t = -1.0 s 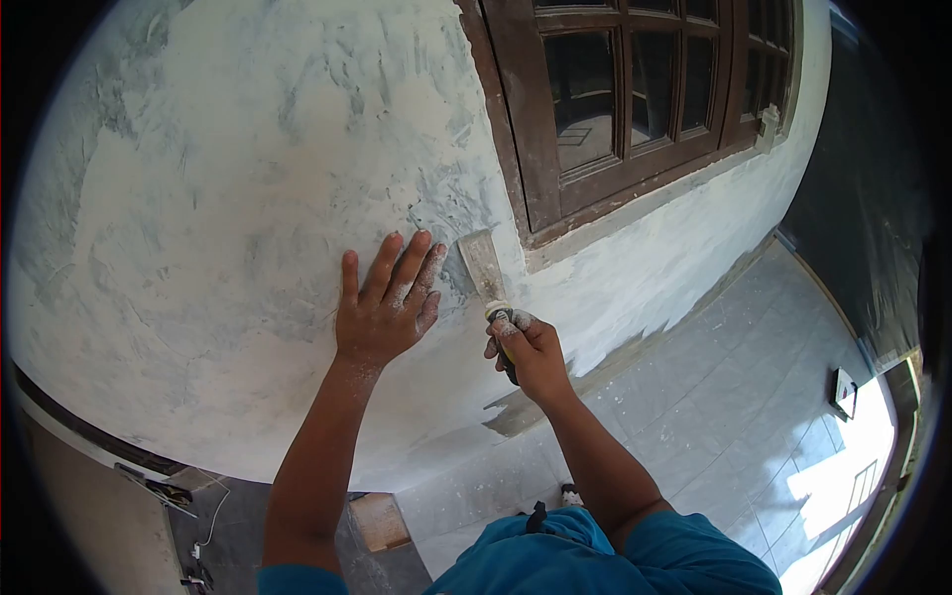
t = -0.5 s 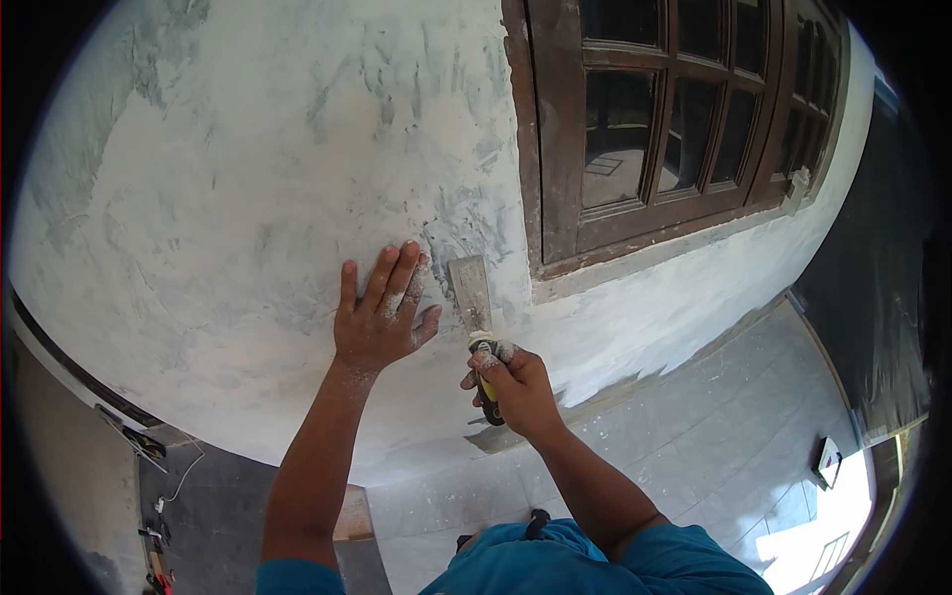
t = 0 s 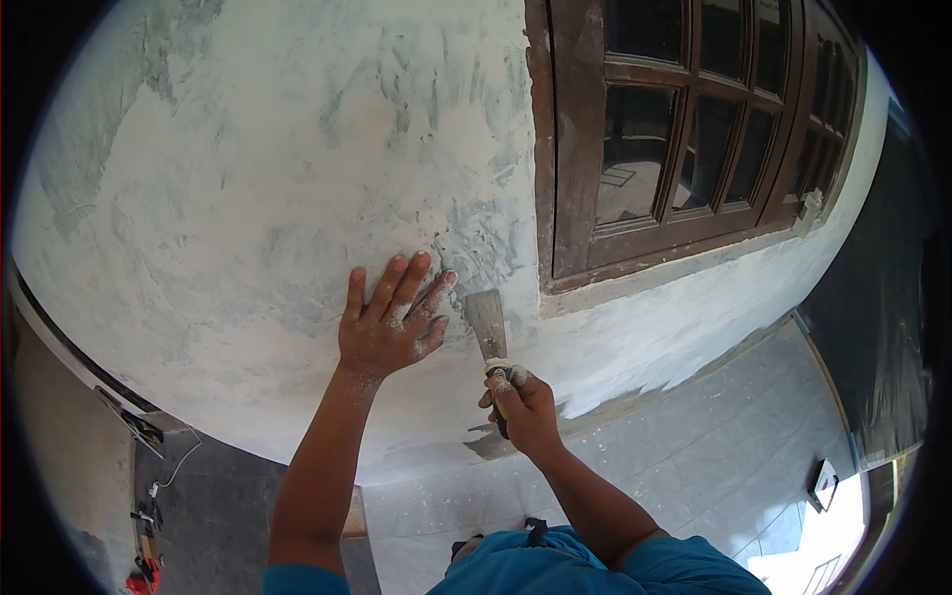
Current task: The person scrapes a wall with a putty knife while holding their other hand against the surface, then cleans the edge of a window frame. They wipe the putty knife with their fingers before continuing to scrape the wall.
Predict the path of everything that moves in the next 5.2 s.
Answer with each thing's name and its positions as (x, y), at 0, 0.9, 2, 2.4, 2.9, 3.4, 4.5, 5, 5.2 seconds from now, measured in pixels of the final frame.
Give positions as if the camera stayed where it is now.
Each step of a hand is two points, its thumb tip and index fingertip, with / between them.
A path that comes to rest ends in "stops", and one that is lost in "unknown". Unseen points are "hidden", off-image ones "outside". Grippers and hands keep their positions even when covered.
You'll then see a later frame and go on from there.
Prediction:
putty knife with black and yellow handle: (495, 358) (520, 355) (520, 342) (523, 351) (529, 360) (523, 346) (525, 331) (530, 354) (527, 346)
left hand: (439, 311)/(440, 273) (462, 318)/(464, 290) (466, 319)/(463, 288) unknown
right hand: (490, 375)/(483, 379) (518, 376)/(508, 383) (518, 365)/(509, 373) (523, 373)/(515, 382) (527, 375)/(520, 383) (523, 368)/(516, 376) (525, 359)/(516, 368) (528, 372)/(519, 380) (528, 369)/(520, 378)

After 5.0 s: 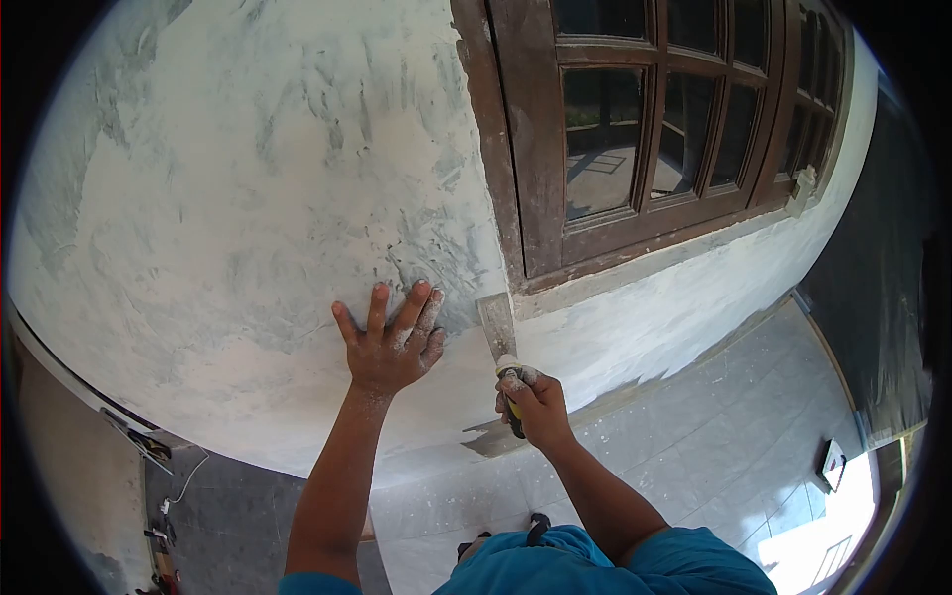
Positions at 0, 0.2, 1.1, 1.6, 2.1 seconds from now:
putty knife with black and yellow handle: (506, 358) (502, 351) (501, 341) (502, 333) (511, 369)

